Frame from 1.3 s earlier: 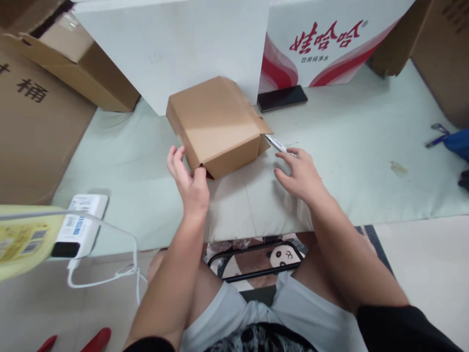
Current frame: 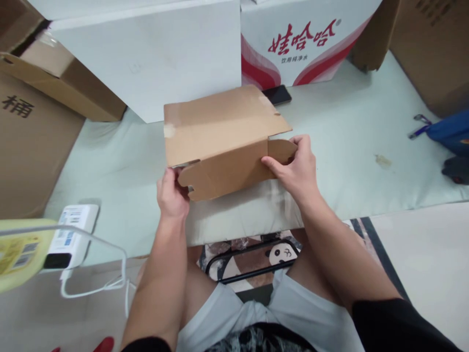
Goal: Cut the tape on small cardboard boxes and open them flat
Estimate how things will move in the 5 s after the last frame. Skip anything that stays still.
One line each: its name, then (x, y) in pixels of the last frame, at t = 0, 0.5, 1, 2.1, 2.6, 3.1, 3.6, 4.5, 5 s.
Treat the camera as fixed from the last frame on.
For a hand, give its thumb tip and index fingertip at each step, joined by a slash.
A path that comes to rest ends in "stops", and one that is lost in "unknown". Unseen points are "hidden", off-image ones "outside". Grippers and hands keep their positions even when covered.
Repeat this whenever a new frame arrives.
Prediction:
small brown cardboard box: (226, 143) (227, 147) (211, 182) (214, 114) (320, 81) (396, 57) stops
small brown cardboard box: (67, 76) (67, 76) (67, 76) (67, 76) (67, 76) (67, 76) (67, 76) (83, 145) (140, 249)
left hand: (171, 165)/(185, 175) (195, 181)/(186, 182) (147, 161)/(165, 163) (169, 157)/(171, 155) (199, 163)/(199, 167) (187, 161)/(189, 165) (121, 179)/(125, 185) outside (81, 210)/(29, 177)
right hand: (258, 159)/(281, 148) (282, 144)/(276, 146) (278, 152)/(274, 157) (263, 182)/(256, 172) unknown

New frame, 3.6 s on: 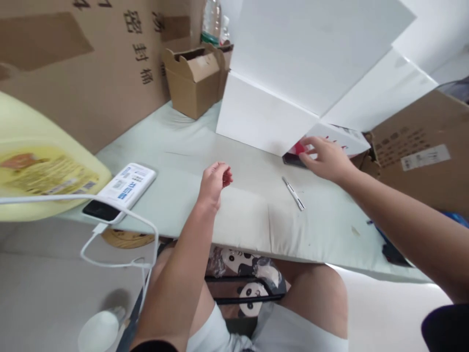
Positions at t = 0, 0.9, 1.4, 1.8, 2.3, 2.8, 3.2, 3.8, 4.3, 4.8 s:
small brown cardboard box: (194, 80) (192, 129) (224, 223) (247, 193) (251, 194) (250, 188) (254, 193) (301, 176) (312, 189) (308, 191)
left hand: (229, 166)/(228, 171) (135, 147)/(137, 153) (224, 175)/(222, 145) (214, 165)/(209, 147) (232, 178)/(241, 152) (224, 166)/(236, 162) (233, 161)/(238, 164) (252, 175)/(261, 201) (260, 209)/(253, 221) (262, 208)/(256, 223)
right hand: (301, 156)/(298, 147) (226, 160)/(218, 156) (266, 308)/(249, 317) (270, 254)/(261, 233) (275, 230)/(295, 202) (267, 226)/(269, 205) (283, 219)/(278, 199) (313, 223)/(325, 198) (318, 229)/(330, 203) (296, 228)/(294, 217)

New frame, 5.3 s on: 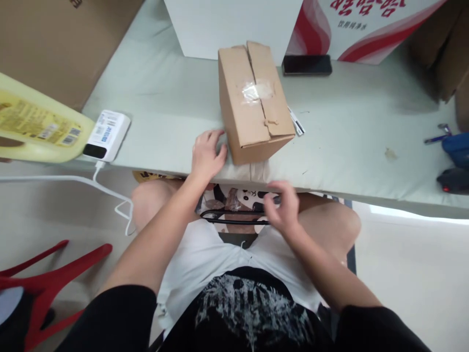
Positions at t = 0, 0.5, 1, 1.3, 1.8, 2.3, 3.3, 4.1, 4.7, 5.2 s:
silver utility knife: (296, 121) (296, 121) (296, 121) (296, 121) (296, 121) (296, 121) (296, 121) (320, 88) (331, 115) (326, 116)
small brown cardboard box: (254, 103) (254, 103) (254, 103) (254, 103) (254, 103) (254, 103) (253, 103) (274, 126) (284, 121) (283, 120)
left hand: (223, 145)/(225, 138) (226, 149)/(228, 147) (226, 149)/(228, 147) (226, 150)/(228, 147) (225, 150)/(227, 147) (225, 150)/(226, 147) (245, 43)/(246, 44) (268, 65)/(258, 82) (268, 60)/(274, 66) (268, 60)/(273, 66)
right hand: (257, 199)/(254, 185) (221, 270)/(218, 260) (223, 252)/(222, 255) (217, 245)/(224, 244) (218, 236)/(220, 228) (305, 154)/(283, 157) (265, 127)/(253, 126) (325, 95)/(330, 92) (353, 94)/(327, 112) (340, 103)/(319, 117)

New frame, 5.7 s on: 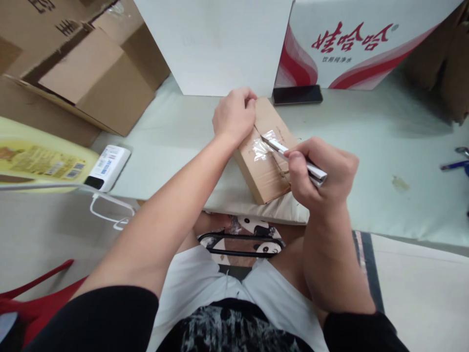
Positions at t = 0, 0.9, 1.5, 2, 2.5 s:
silver utility knife: (295, 159) (303, 161) (305, 168) (390, 124) (306, 138)
left hand: (251, 102)/(259, 105) (253, 102)/(261, 104) (253, 103)/(262, 104) (249, 95)/(260, 94) unknown
right hand: (294, 155)/(289, 169) (303, 153)/(298, 173) (306, 157)/(298, 176) (407, 136)/(365, 145) (292, 153)/(294, 140)

